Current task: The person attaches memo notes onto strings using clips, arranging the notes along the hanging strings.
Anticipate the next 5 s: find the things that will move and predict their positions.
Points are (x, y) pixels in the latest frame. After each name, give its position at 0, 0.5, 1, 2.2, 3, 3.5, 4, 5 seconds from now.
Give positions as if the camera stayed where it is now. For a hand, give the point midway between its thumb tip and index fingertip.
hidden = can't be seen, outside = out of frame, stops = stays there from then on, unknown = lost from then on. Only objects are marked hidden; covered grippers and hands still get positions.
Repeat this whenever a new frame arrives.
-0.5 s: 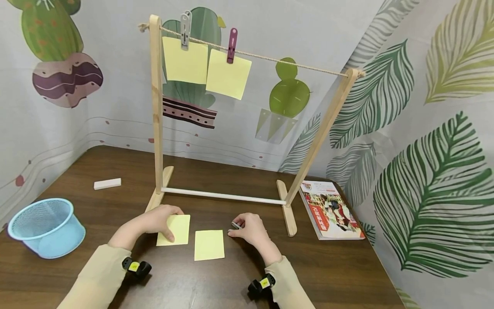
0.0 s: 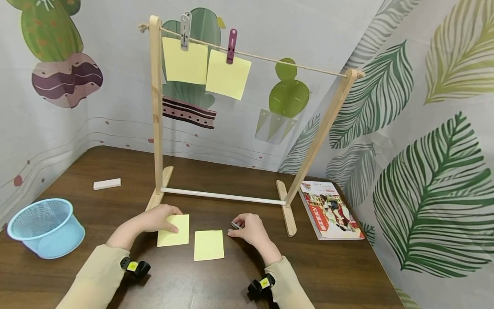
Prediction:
yellow memo note: (174, 230) (174, 230) (175, 230) (185, 218) (208, 193) (230, 165) (249, 135) (267, 86)
gray clothespin: (235, 226) (235, 225) (234, 224) (240, 216) (257, 184) (266, 151) (274, 112) (284, 43)
left hand: (181, 227) (181, 225) (182, 225) (191, 211) (206, 185) (224, 159) (241, 128) (256, 79)

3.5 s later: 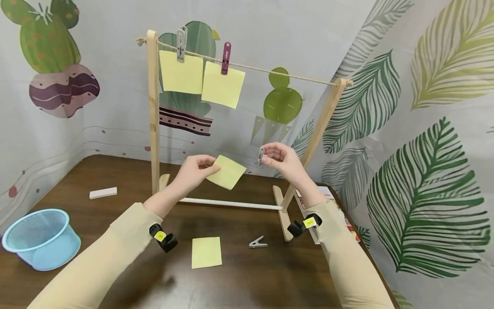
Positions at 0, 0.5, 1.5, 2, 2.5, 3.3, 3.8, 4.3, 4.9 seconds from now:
yellow memo note: (226, 172) (244, 142) (260, 95) stops
gray clothespin: (261, 157) (267, 120) (274, 55) (268, 64) stops
left hand: (221, 166) (237, 135) (250, 88) (251, 87) (252, 87) (252, 89) (252, 89) (249, 93) (245, 105)
right hand: (263, 154) (272, 113) (279, 44) (272, 50) (267, 55) (267, 56) (266, 55) (269, 53) (285, 54)

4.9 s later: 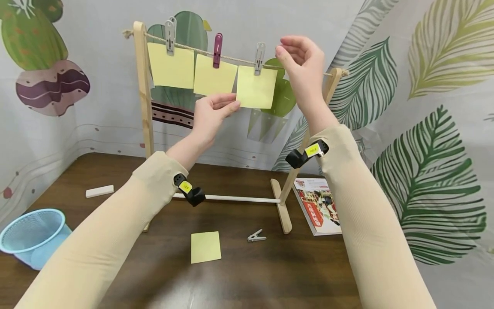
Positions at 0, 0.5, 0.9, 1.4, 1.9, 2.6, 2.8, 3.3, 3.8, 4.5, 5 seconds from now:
gray clothespin: (256, 236) (256, 236) (256, 236) (256, 236) (256, 236) (257, 235) (257, 235) (257, 235) (257, 225) (257, 220) (257, 221)
left hand: (240, 99) (230, 125) (222, 156) (222, 195) (219, 223) (213, 242) (212, 243) stops
right hand: (279, 44) (279, 85) (275, 135) (267, 179) (264, 201) (261, 226) (260, 232) (261, 236) (261, 226) (263, 221) (263, 221)

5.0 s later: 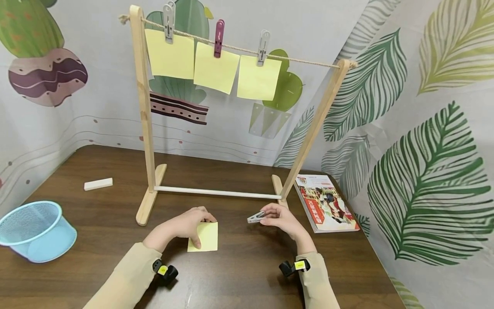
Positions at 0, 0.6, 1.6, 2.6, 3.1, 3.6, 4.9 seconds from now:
yellow memo note: (203, 237) (203, 236) (201, 237) (201, 236) (202, 235) (204, 232) (239, 177)
gray clothespin: (257, 217) (258, 216) (264, 215) (262, 216) (262, 215) (262, 213) (281, 169)
left hand: (208, 237) (208, 235) (209, 228) (209, 229) (209, 228) (210, 226) (241, 171)
right hand: (263, 218) (262, 214) (263, 212) (262, 214) (261, 214) (262, 210) (281, 168)

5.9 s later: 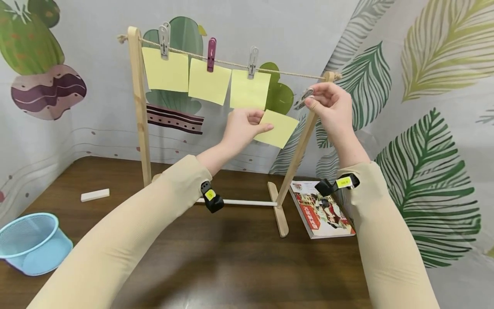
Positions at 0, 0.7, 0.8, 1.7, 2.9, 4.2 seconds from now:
yellow memo note: (276, 129) (288, 99) (287, 99) (287, 99) (287, 95) (286, 94)
gray clothespin: (303, 100) (303, 61) (302, 60) (295, 71) stops
left hand: (271, 121) (282, 91) (282, 90) (281, 91) (278, 93) (250, 112)
right hand: (309, 94) (308, 52) (306, 50) (296, 60) (293, 58) (317, 54)

